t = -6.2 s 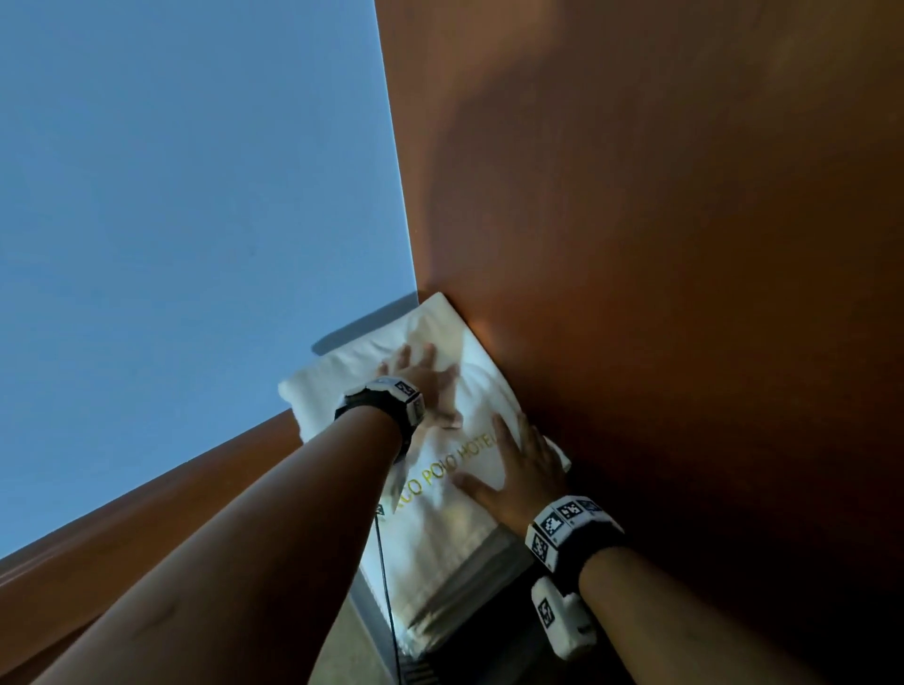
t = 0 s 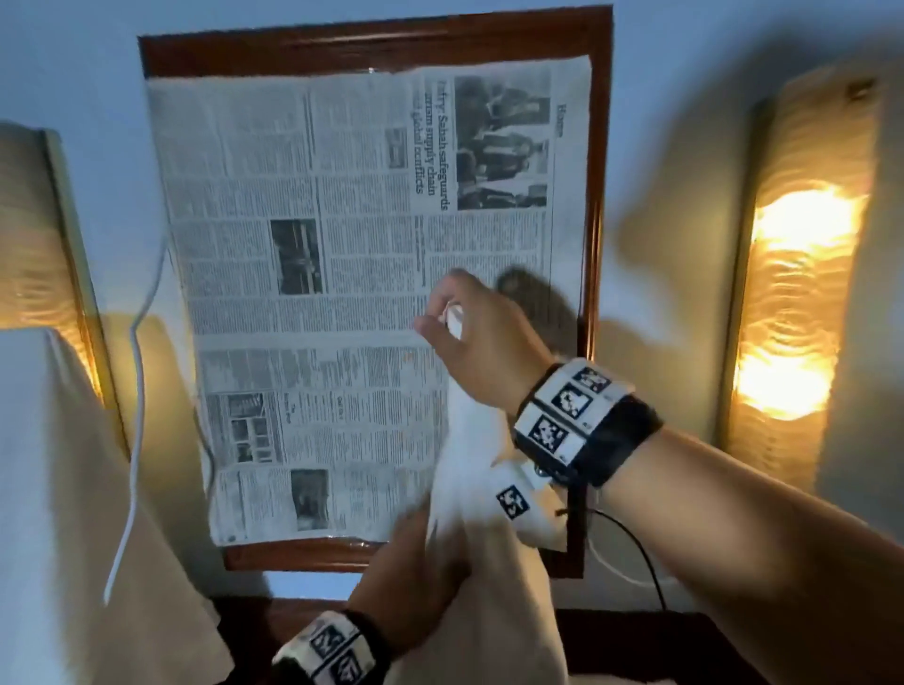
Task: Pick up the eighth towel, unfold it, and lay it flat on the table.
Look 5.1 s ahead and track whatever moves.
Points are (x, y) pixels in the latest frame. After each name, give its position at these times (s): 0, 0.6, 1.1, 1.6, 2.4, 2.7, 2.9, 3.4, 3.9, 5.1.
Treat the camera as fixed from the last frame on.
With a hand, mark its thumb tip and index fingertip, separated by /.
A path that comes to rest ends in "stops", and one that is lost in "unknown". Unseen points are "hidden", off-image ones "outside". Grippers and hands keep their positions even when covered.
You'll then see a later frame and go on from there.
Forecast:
white hotel towel: hidden (489, 410) (555, 466) (589, 492) hidden hidden hidden hidden hidden hidden

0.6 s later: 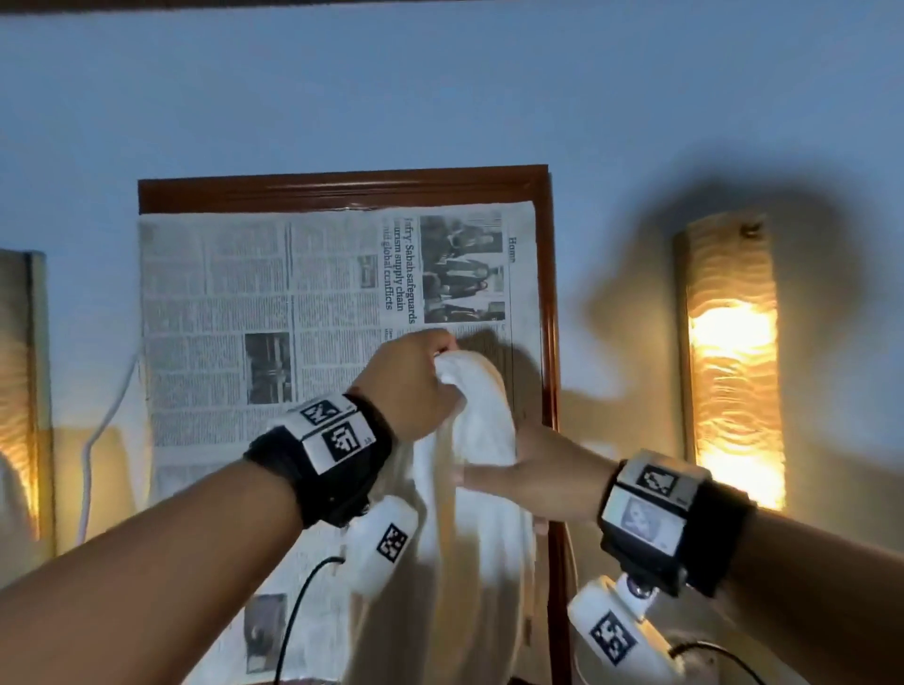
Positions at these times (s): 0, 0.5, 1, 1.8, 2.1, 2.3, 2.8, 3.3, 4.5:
white hotel towel: (452, 537) (523, 594) (552, 635) hidden hidden hidden hidden hidden hidden
left hand: (452, 380)/(451, 381) (351, 533)/(327, 535) (536, 280)/(526, 268) unknown
right hand: (450, 467)/(474, 463) (616, 406)/(624, 382) (663, 500)/(665, 510) unknown

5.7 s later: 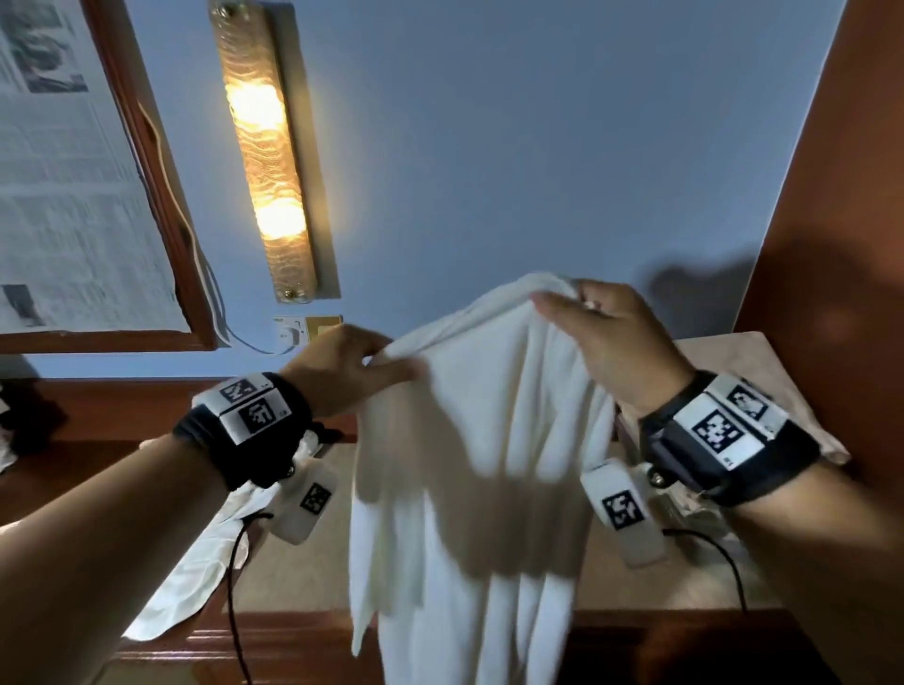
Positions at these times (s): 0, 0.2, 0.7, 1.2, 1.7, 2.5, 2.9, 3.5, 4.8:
white hotel towel: (473, 480) (512, 466) (497, 536) (503, 490) (510, 481) (520, 518) (482, 530) (519, 514) (463, 588)
left hand: (415, 369)/(395, 379) (340, 381)/(350, 392) (459, 394)/(432, 410) (470, 356)/(443, 328) (341, 283)/(339, 308) (485, 274)/(480, 305) (494, 293)/(485, 321) (480, 379)/(456, 410) (431, 406)/(418, 410)
right hand: (534, 288)/(537, 308) (565, 284)/(586, 321) (555, 288)/(591, 330) (525, 351)/(579, 387) (570, 334)/(636, 363) (525, 344)/(582, 374) (503, 345)/(563, 367) (556, 278)/(604, 316) (451, 427)/(471, 441)

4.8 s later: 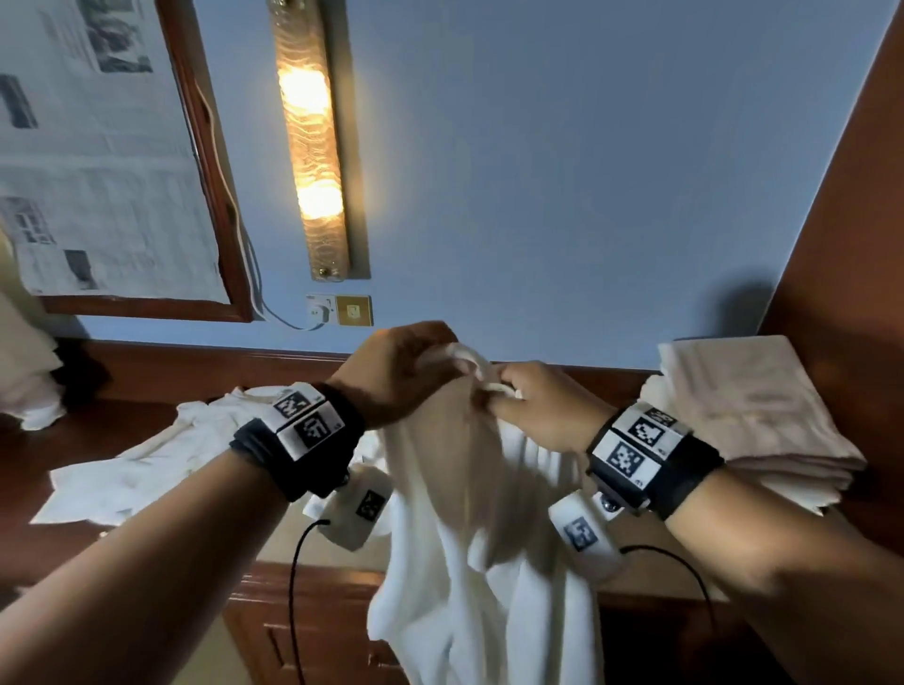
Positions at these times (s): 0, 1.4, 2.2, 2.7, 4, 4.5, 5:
white hotel towel: (480, 530) (471, 566) (516, 549) (509, 505) (497, 505) (500, 529) (532, 508)
left hand: (461, 367)/(448, 371) (471, 378)/(469, 403) (513, 392)/(502, 417) (476, 462)/(453, 482) (449, 389)/(466, 377) (432, 369)/(446, 361) (392, 434)/(391, 446)
right hand: (477, 389)/(494, 405) (551, 388)/(551, 391) (511, 355)/(536, 363) (626, 284)/(619, 311) (542, 333)/(553, 365) (530, 381)/(545, 340) (617, 325)/(618, 367)

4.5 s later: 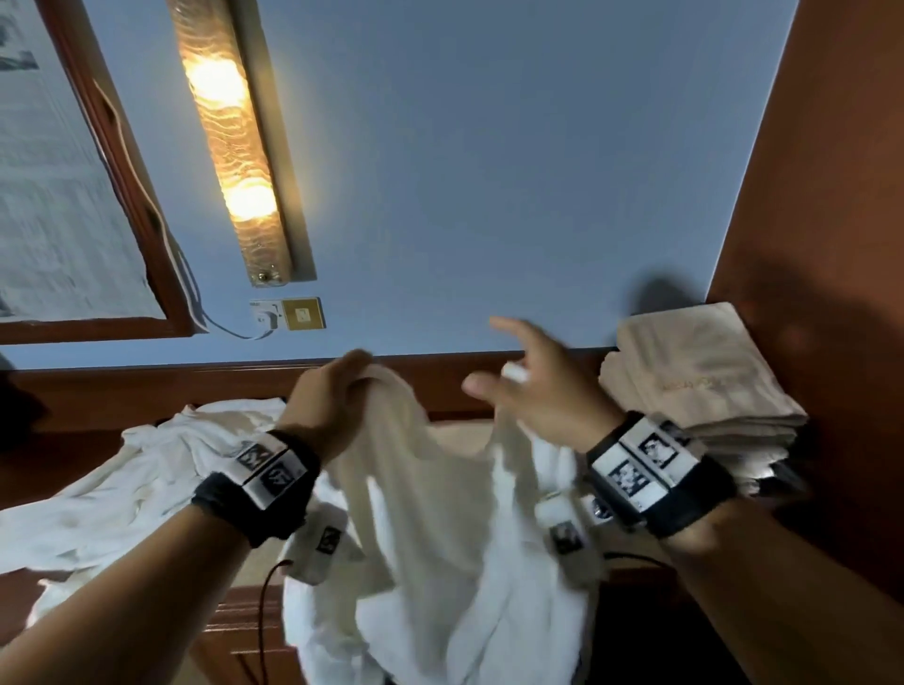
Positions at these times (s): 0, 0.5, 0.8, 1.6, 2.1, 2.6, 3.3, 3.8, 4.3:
white hotel towel: (445, 537) (480, 509) (483, 547) (463, 548) (468, 541) (491, 552) (475, 561) (450, 548) (424, 589)
left hand: (365, 375)/(381, 364) (332, 447)/(334, 459) (400, 395)/(413, 397) (462, 391)/(473, 396) (463, 377)/(466, 380) (491, 402)/(482, 407) (478, 398)/(472, 386) (399, 341)/(396, 374) (284, 363)/(292, 373)
right hand: (463, 379)/(479, 333) (548, 312)/(555, 354) (500, 367)/(499, 364) (482, 387)/(501, 380) (488, 400)/(496, 398) (507, 403)/(519, 409) (502, 431)/(508, 462) (442, 498)/(449, 495) (566, 617)/(601, 629)

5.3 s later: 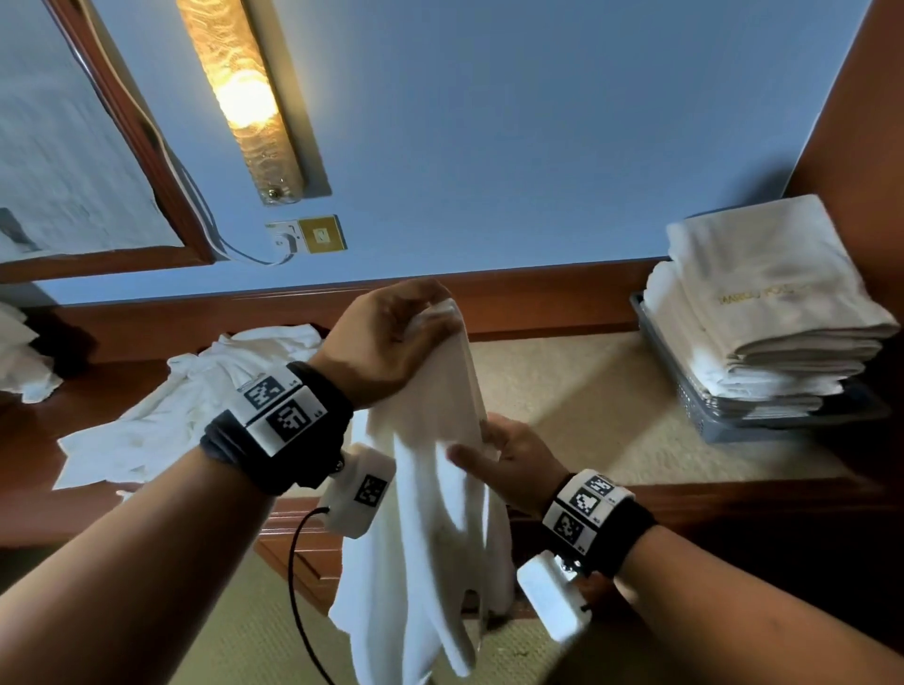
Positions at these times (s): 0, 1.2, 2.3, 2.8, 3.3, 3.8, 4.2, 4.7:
white hotel towel: (424, 494) (453, 564) (447, 537) (488, 599) (502, 580) (541, 572) (541, 578) (513, 572)
left hand: (451, 307)/(450, 315) (465, 501)/(450, 488) (397, 468)/(390, 474) (422, 404)/(446, 398) (471, 403)/(498, 395) (521, 425)/(519, 437) (567, 405)/(549, 397) (575, 423)/(553, 443)
right hand: (452, 452)/(455, 453) (464, 461)/(451, 461) (522, 439)/(549, 441) (468, 495)/(487, 468) (543, 441)/(518, 429) (586, 419)/(569, 398) (611, 409)/(589, 393) (600, 412)/(606, 440)

